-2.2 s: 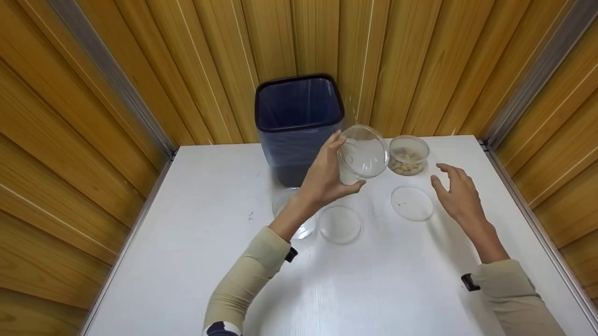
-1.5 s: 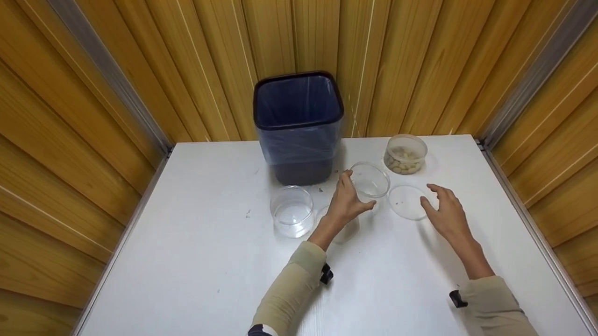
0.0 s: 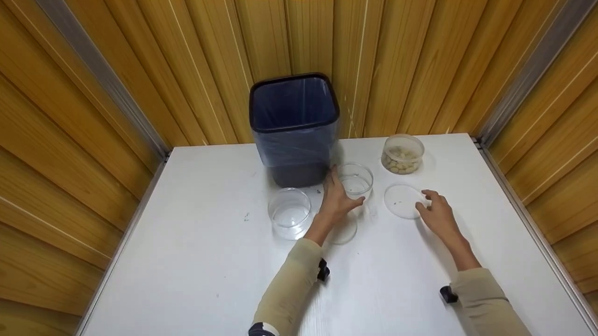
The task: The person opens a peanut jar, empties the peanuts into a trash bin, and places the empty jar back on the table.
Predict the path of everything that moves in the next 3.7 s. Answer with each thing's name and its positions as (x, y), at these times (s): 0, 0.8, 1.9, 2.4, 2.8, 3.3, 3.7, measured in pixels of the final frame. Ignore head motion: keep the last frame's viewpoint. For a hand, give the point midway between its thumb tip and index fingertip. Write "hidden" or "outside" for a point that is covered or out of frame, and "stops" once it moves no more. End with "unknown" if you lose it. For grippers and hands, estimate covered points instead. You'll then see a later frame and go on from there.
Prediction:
left hand: (354, 184) (388, 176) (408, 178) (407, 172) (402, 168) (398, 159) unknown
right hand: (426, 199) (442, 199) (451, 199) (447, 206) (446, 213) (451, 217) unknown

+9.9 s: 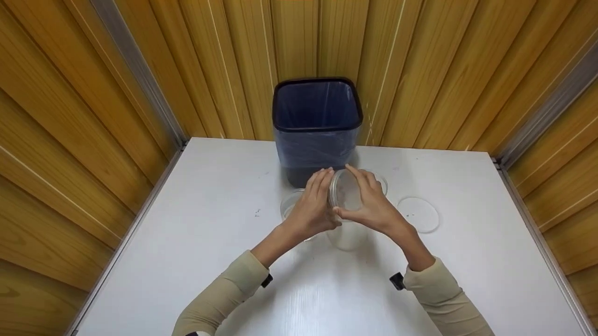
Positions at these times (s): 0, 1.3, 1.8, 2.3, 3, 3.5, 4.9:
clear plastic peanut jar: (335, 195) (335, 196) (336, 194) (336, 194) (340, 198) (344, 201) (348, 208)
round clear plastic lid: (347, 190) (348, 195) (348, 192) (347, 192) (353, 196) (383, 197) (436, 259)
left hand: (342, 202) (343, 200) (340, 200) (341, 200) (347, 204) (342, 206) (346, 214)
right hand: (346, 191) (345, 197) (346, 186) (344, 191) (348, 198) (380, 198) (451, 262)

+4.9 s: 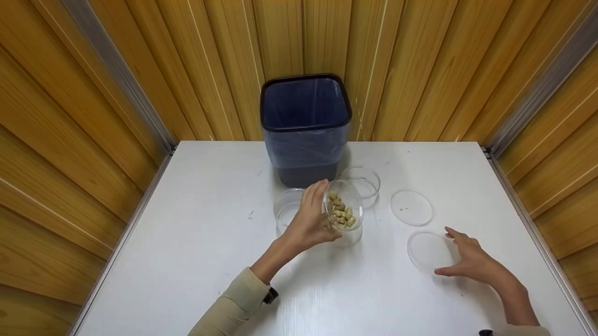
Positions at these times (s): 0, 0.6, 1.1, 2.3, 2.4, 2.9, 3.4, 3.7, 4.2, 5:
clear plastic peanut jar: (341, 206) (340, 208) hidden (339, 204) (338, 203) (329, 199) (316, 195) (310, 193) (303, 194) (293, 194)
round clear plastic lid: (431, 252) (425, 250) (422, 242) (425, 236) stops
right hand: (446, 253) (437, 257) (435, 248) (437, 242) (437, 241) (430, 216) (417, 204) (407, 198) (392, 187) (366, 162)

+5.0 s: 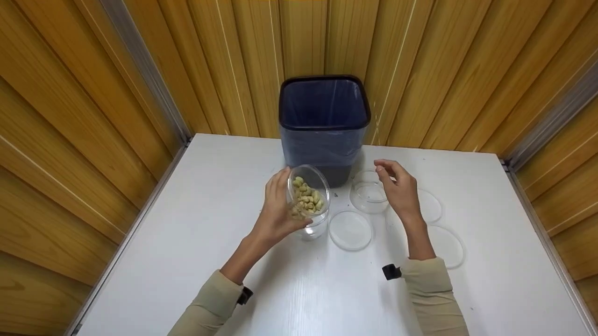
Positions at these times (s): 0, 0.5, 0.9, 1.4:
right hand: (383, 166) (378, 141) (375, 127) (370, 122)

